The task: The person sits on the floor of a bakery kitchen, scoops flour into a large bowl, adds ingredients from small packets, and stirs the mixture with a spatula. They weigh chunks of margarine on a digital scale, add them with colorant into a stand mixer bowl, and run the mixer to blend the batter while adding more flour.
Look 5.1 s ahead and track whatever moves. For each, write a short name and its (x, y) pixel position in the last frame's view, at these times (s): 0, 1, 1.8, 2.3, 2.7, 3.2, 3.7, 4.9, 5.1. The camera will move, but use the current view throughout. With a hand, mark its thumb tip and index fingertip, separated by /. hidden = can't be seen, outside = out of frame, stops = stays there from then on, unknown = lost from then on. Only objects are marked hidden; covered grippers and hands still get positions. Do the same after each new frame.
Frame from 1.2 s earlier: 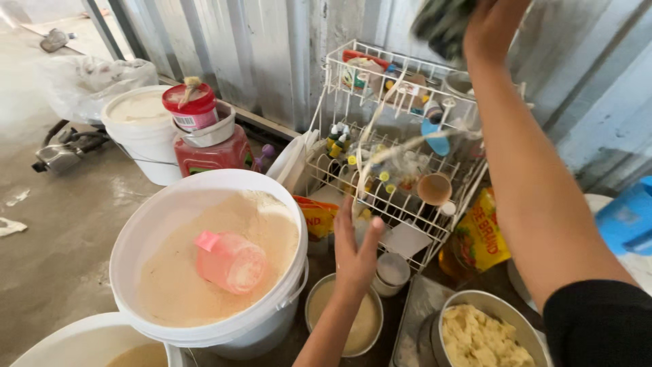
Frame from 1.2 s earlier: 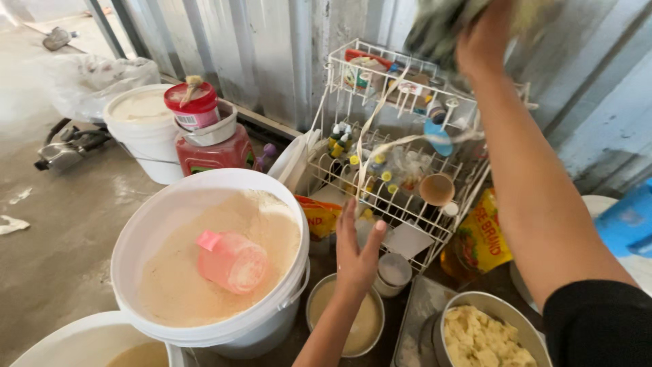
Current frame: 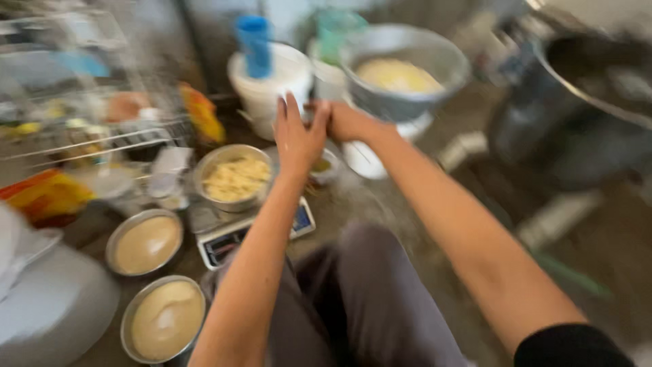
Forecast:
left hand: (325, 109)/(285, 92) outside outside outside outside outside outside outside outside
right hand: (302, 126)/(298, 105) outside outside unknown

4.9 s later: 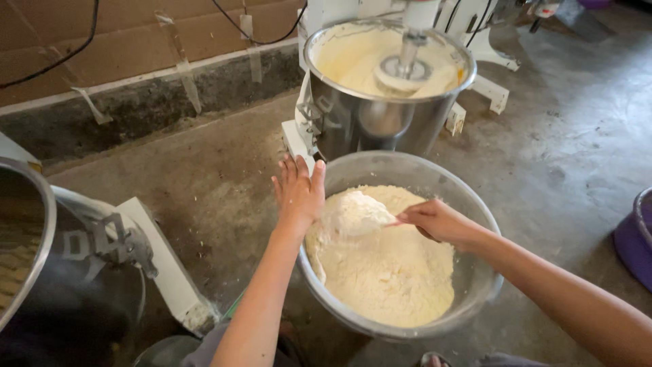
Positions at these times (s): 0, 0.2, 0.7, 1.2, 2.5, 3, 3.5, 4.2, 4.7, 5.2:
pink plastic scoop with thin handle: (365, 219) (391, 194) (454, 54) (442, 50) (377, 188) (391, 166) (443, 56) (419, 225) (361, 254) (383, 209)
left hand: (321, 165)/(297, 155) (335, 157)/(309, 142) (346, 162)/(319, 151) (347, 162)/(318, 147) (340, 162)/(312, 146) (334, 161)/(309, 145) (341, 162)/(315, 145) (345, 165)/(318, 147) stops
right hand: (403, 218)/(394, 227) (432, 194)/(423, 205) (493, 61)/(488, 70) (480, 82)/(482, 84) (415, 198)/(415, 210) (433, 180)/(427, 188) (473, 70)/(477, 72) (445, 225)/(447, 226) (398, 248)/(398, 255) (426, 214)/(420, 223)

